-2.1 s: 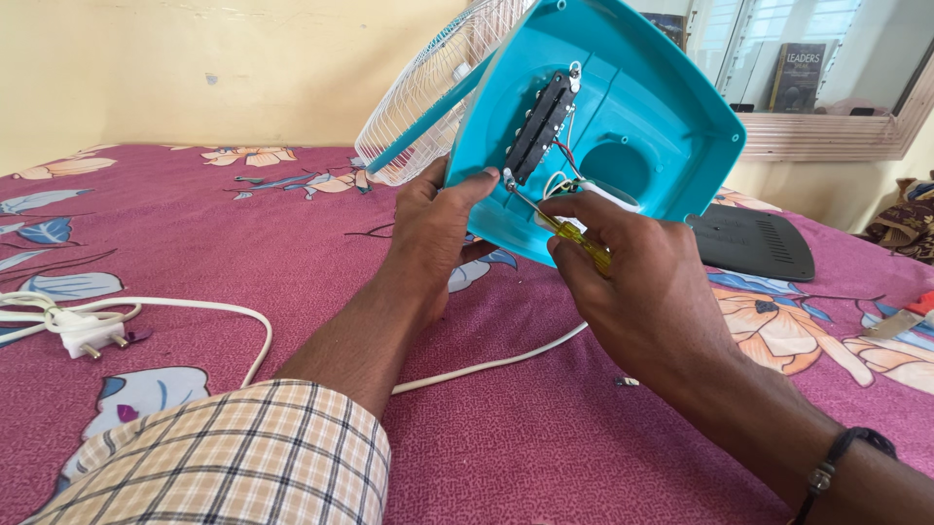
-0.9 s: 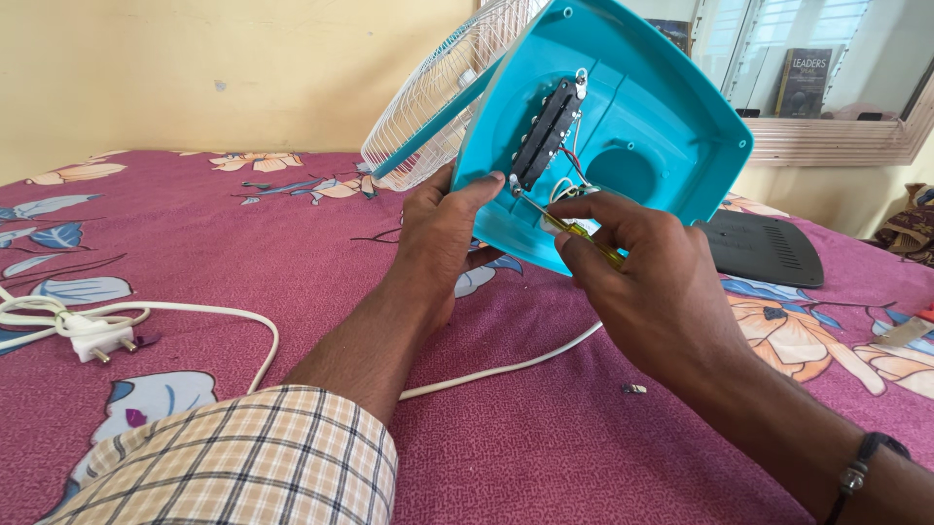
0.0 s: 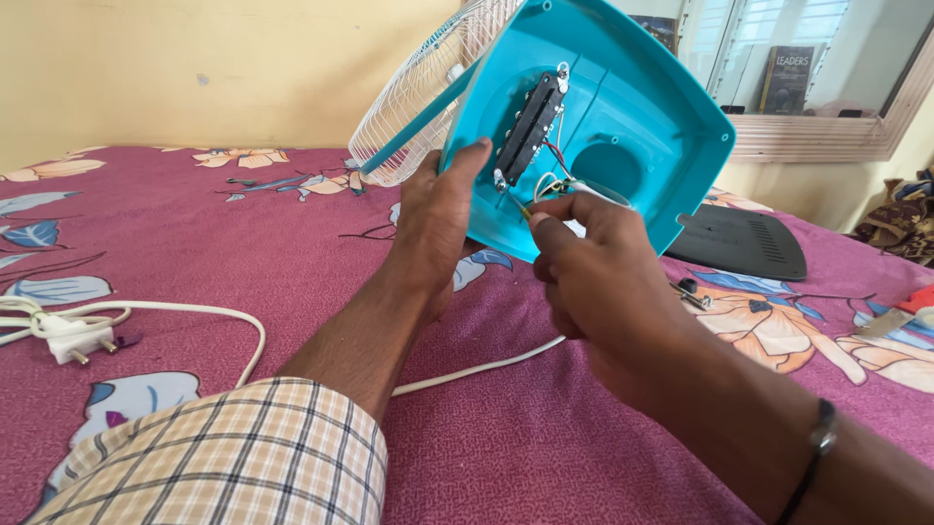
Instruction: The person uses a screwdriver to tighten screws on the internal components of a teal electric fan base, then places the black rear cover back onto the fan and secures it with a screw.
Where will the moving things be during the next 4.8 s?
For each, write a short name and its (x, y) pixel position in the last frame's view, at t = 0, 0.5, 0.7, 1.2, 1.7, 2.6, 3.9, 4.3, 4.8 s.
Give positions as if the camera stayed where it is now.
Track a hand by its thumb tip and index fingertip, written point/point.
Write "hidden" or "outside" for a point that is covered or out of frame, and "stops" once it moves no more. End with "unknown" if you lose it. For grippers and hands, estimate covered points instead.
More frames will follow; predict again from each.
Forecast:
yellow-handled screwdriver: (530, 216) (548, 232) (571, 253) (568, 241) (564, 234) (545, 237) (568, 235) stops
left hand: (482, 144)/(489, 149) (486, 178)/(489, 166) (484, 187)/(488, 171) (487, 192)/(484, 171) (489, 196)/(481, 160) (481, 225)/(475, 163) (484, 205)/(480, 167) stops
right hand: (539, 219)/(526, 223) (567, 229)/(539, 236) (563, 228)/(538, 244) (541, 247)/(538, 214) (539, 237)/(535, 207) (550, 218)/(529, 218) (542, 240)/(549, 217) stops

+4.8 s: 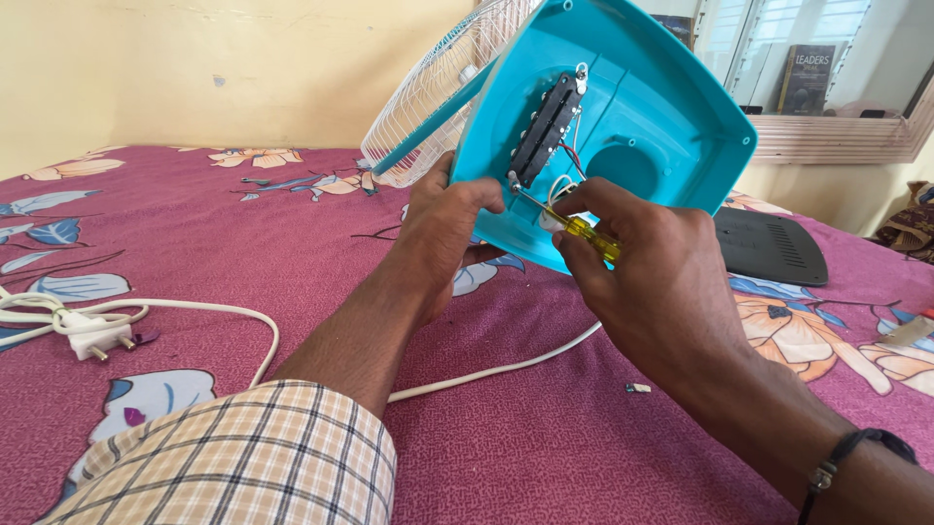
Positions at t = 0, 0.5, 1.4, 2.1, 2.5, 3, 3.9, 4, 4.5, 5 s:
yellow-handled screwdriver: (582, 230) (571, 235) (552, 251) (547, 227) (550, 219) (551, 221) (538, 210) (537, 209) (559, 246) (611, 269)
left hand: (502, 203)/(492, 159) (500, 218)/(494, 160) (501, 218)/(492, 159) (498, 202)/(493, 157) (500, 202)/(493, 156) (504, 206)/(479, 146) (493, 219)/(493, 154) (492, 218)/(496, 150) (496, 214)/(496, 154) (506, 191)/(492, 160)
right hand: (561, 236)/(563, 214) (553, 239)/(550, 222) (539, 234)/(546, 234) (553, 238)/(553, 225) (554, 226)/(555, 223) (556, 220)/(559, 228) (545, 226)/(558, 230) (542, 213)/(554, 224) (560, 211)/(562, 232) (586, 235)/(575, 261)

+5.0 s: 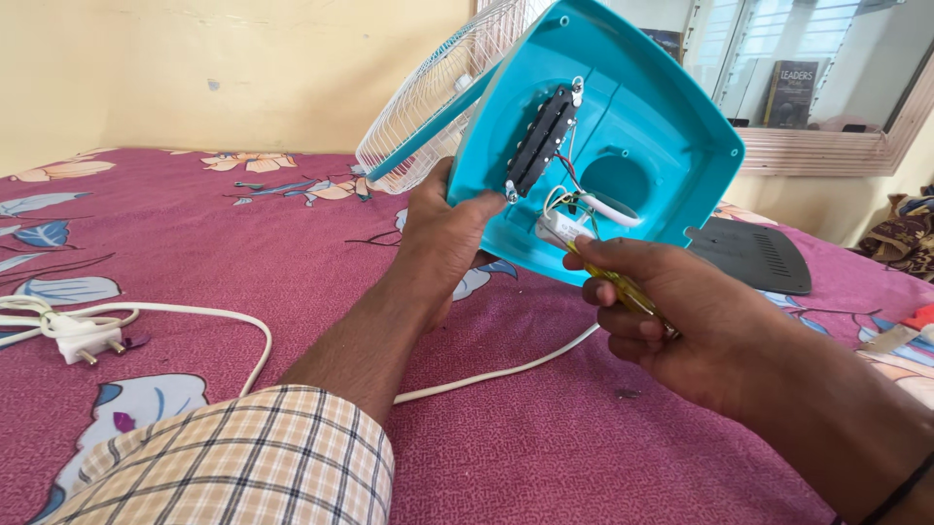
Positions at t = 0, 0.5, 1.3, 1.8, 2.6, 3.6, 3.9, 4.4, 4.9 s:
yellow-handled screwdriver: (609, 277) (606, 293) (585, 246) (691, 237) (688, 331) stops
black vented base cover: (746, 255) (746, 255) (746, 255) (746, 255) (746, 255) (750, 245) (746, 245) (756, 233) (796, 211)
left hand: (505, 199)/(491, 167) (505, 189)/(488, 169) (450, 154)/(434, 143) (437, 104)/(422, 72) (604, 250)/(605, 231) (766, 187)/(771, 186) (733, 243)/(727, 223) (720, 269)/(701, 241) (726, 236)/(724, 208)
right hand: (584, 243)/(572, 269) (572, 254)/(568, 280) (577, 256)/(573, 248) (690, 244)/(673, 224) (712, 279)/(697, 263) (750, 272)/(789, 280) (738, 274)/(784, 291) (751, 270)/(771, 278) (845, 238)/(835, 239)

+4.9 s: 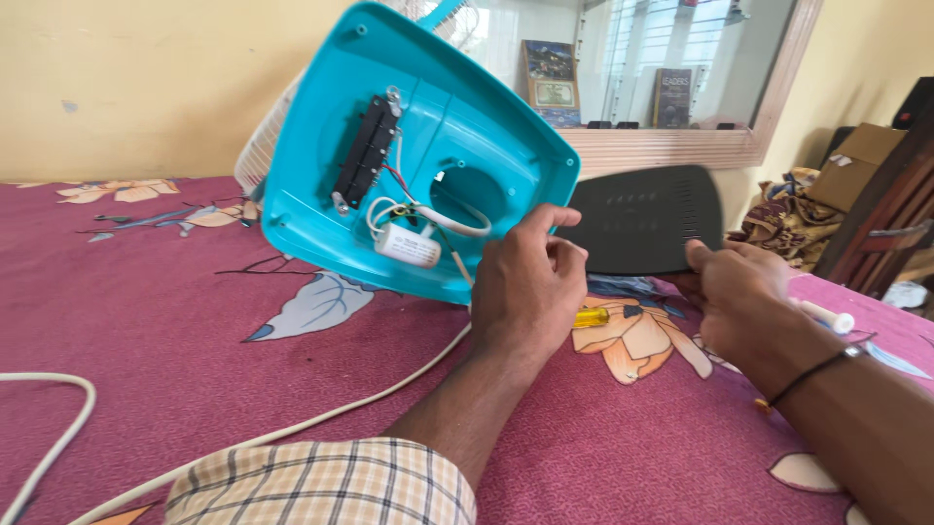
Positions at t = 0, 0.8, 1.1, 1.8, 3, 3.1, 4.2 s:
black vented base cover: (635, 220) (671, 138) (527, 169) (362, 186) (366, 171) (376, 178) (247, 146)
left hand: (568, 249)/(568, 223) (285, 163)/(269, 139) (174, 160)/(189, 168) (230, 208)/(223, 209) (192, 184)/(206, 197) (230, 191)/(231, 197) (13, 164)/(91, 185)
right hand: (689, 241)/(682, 241) (714, 246)/(709, 238) (647, 230)/(628, 200) (546, 156)/(535, 147) (543, 225)/(556, 227) (556, 221)/(566, 224) (482, 286)/(492, 299)

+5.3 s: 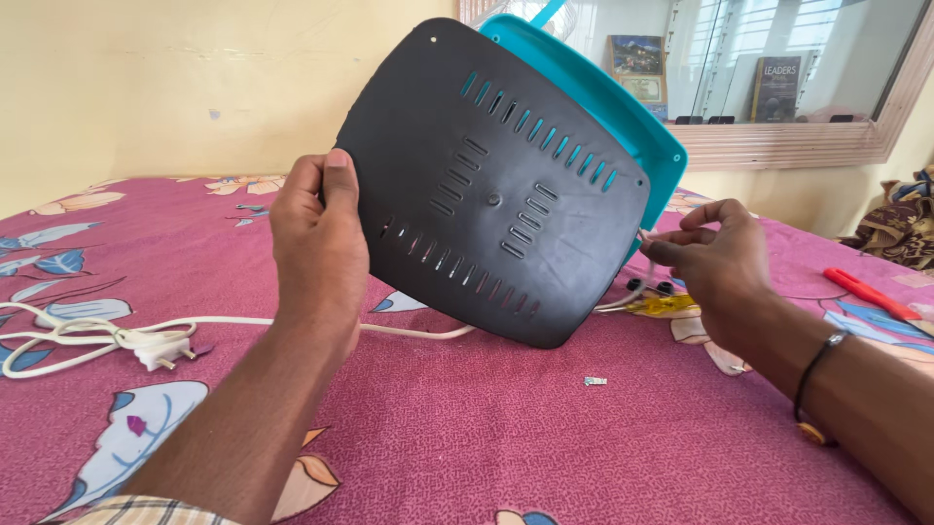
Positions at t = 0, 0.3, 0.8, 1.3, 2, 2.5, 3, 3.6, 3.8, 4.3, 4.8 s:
teal electric table fan: (591, 117) (591, 117) (591, 117) (591, 117) (591, 117) (591, 117) (524, 154) (524, 138) (528, 125) (522, 121) (521, 128)
black vented base cover: (489, 190) (490, 162) (529, 172) (529, 178) (545, 172) (543, 170) (543, 170) (546, 146) (544, 131) (538, 120) (535, 135)
left hand: (339, 151)/(368, 186) (344, 144)/(372, 175) (391, 158)/(411, 186) (386, 175)/(412, 200) (416, 196)/(395, 172) (412, 182)/(394, 165) (412, 179)/(394, 170) (415, 136)/(427, 159) (417, 91)/(414, 124) (403, 78)/(405, 134) (404, 86)/(398, 94)
right hand: (649, 244)/(683, 220) (640, 251)/(644, 257) (663, 236)/(645, 251) (649, 238)/(651, 235) (666, 237)/(665, 244) (664, 242)/(657, 247) (655, 240)/(652, 248) (652, 224)/(654, 230) (646, 219)/(646, 221) (644, 207)/(613, 203) (648, 177)/(603, 185)

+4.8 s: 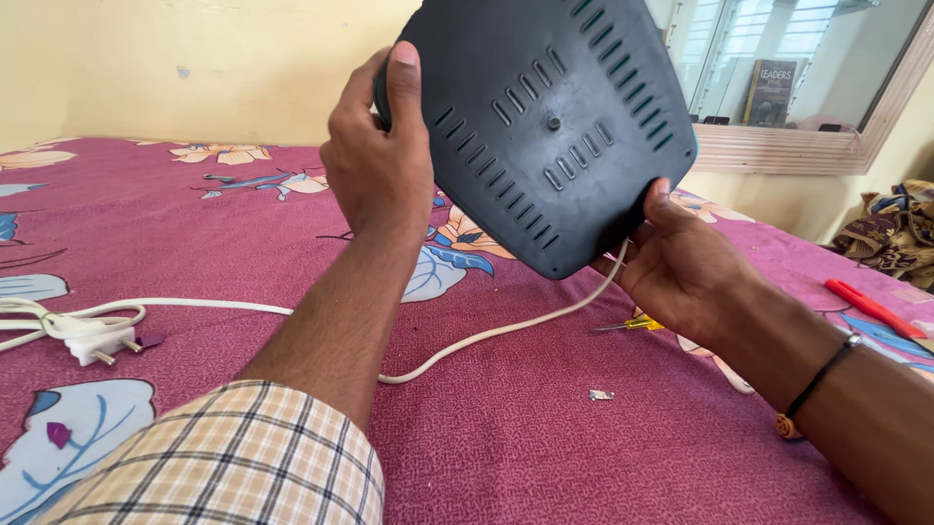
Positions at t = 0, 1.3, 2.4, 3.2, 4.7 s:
teal electric table fan: (534, 109) (491, 135) (479, 134) (535, 147) (509, 139)
black vented base cover: (546, 120) (497, 146) (484, 145) (533, 162) (515, 156)
left hand: (409, 52)/(399, 63) (367, 42)/(351, 125) (405, 44)/(389, 48) (508, 33)/(464, 45) (447, 55)/(448, 77)
right hand: (661, 173)/(611, 179) (593, 237)/(601, 180) (567, 257)/(581, 208) (597, 175)/(589, 133) (580, 167)/(583, 103)

